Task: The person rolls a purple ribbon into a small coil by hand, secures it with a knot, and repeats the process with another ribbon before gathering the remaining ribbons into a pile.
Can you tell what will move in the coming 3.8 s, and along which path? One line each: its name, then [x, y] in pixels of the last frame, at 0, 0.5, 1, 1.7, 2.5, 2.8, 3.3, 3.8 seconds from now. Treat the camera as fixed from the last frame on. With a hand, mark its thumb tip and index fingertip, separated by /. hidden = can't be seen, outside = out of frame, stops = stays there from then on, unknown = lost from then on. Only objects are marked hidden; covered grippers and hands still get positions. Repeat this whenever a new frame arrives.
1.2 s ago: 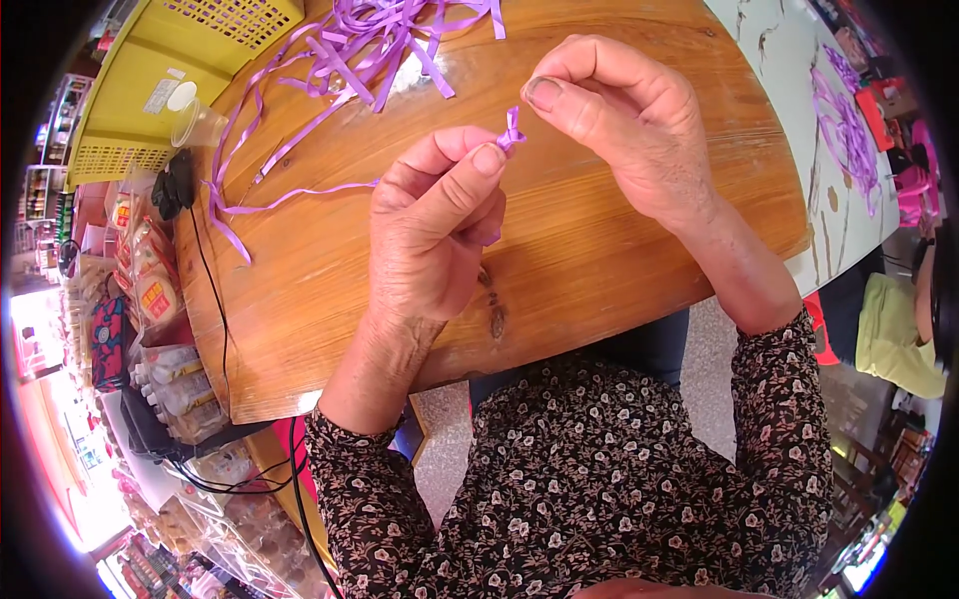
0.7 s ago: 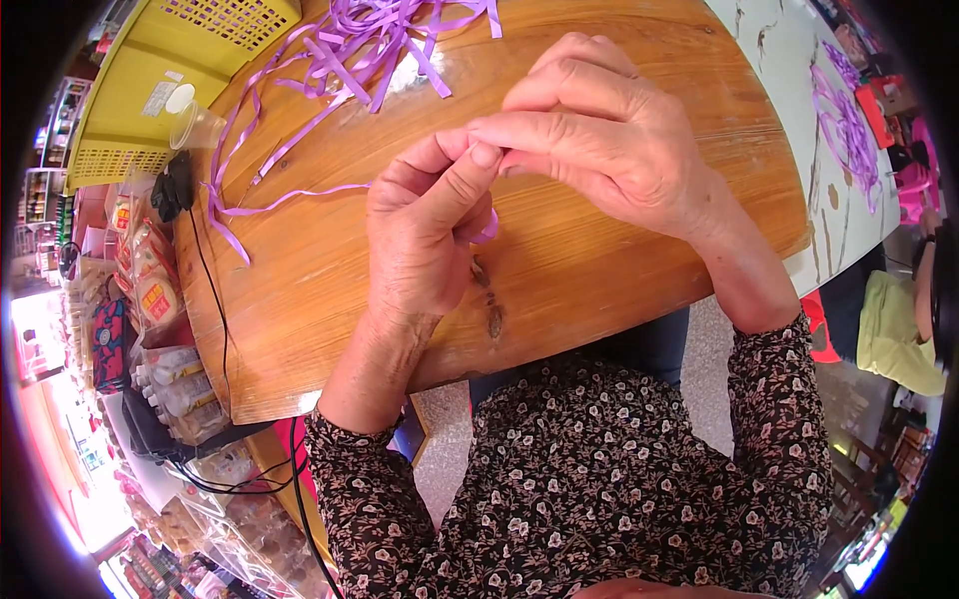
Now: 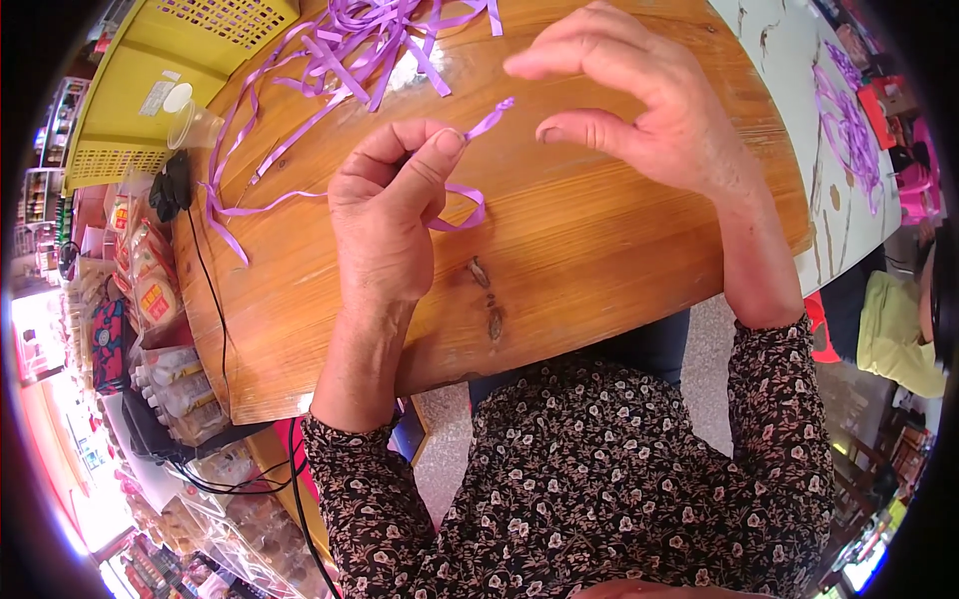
purple satin ribbon: [474, 201] [511, 141] [533, 69] [496, 127] [493, 57] [489, 87] [448, 79] [504, 164]
left hand: [457, 134]/[458, 135] [478, 144]/[475, 145] [471, 141]/[467, 138] [467, 127]/[490, 138] [293, 209]/[286, 202] [257, 261]/[252, 251] [200, 275]/[202, 264] [214, 204]/[214, 174]
right hand: [565, 113]/[551, 74] [542, 146]/[525, 109] outside [532, 147]/[503, 64] [751, 4]/outside [808, 29]/[798, 13] [813, 44]/[802, 29] [832, 51]/[809, 8]

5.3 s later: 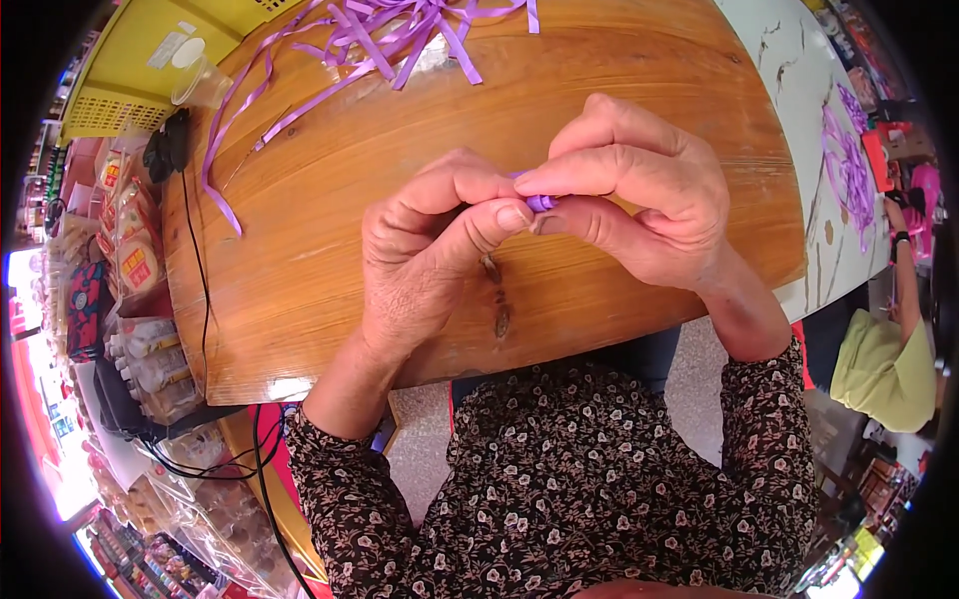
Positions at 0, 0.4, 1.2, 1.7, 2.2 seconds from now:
purple satin ribbon: [539, 202] [539, 199] [510, 172] [523, 176] [524, 183]
left hand: [520, 213]/[525, 206] [520, 211]/[525, 210] [498, 190]/[499, 165] [508, 198]/[505, 175] [505, 205]/[506, 178]
right hand: [545, 222]/[535, 178] [539, 214]/[531, 179] [568, 179]/[554, 140] [552, 186]/[540, 161] [548, 194]/[537, 168]

